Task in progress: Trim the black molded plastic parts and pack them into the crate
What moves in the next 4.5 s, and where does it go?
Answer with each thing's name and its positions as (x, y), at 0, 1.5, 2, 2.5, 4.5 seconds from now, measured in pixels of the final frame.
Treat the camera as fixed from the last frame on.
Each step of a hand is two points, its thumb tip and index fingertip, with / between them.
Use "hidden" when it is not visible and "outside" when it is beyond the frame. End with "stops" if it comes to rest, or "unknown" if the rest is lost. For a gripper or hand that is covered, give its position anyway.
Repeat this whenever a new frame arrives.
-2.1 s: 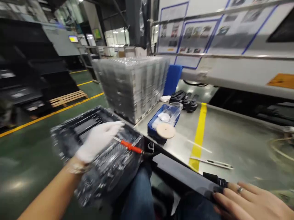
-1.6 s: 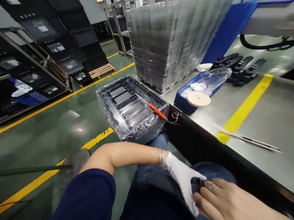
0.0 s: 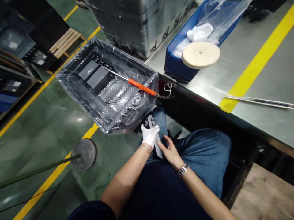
black molded plastic part: (154, 136) (171, 158) (177, 156) (163, 139) (174, 157)
slim metal trimming knife: (261, 102) hidden (249, 131) (235, 158) (200, 158)
left hand: (157, 127)/(149, 124) (185, 157)/(179, 135) (180, 137)/(182, 138) (151, 116)/(165, 117) (177, 136)/(190, 133)

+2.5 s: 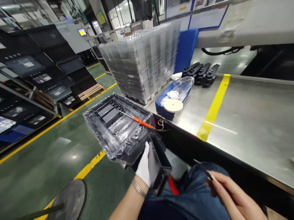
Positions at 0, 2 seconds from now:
black molded plastic part: (158, 164) (165, 175)
slim metal trimming knife: (207, 173) (177, 168)
left hand: (149, 143)/(159, 143) (164, 154)/(177, 155)
right hand: (215, 184)/(205, 175) (177, 167)/(177, 172)

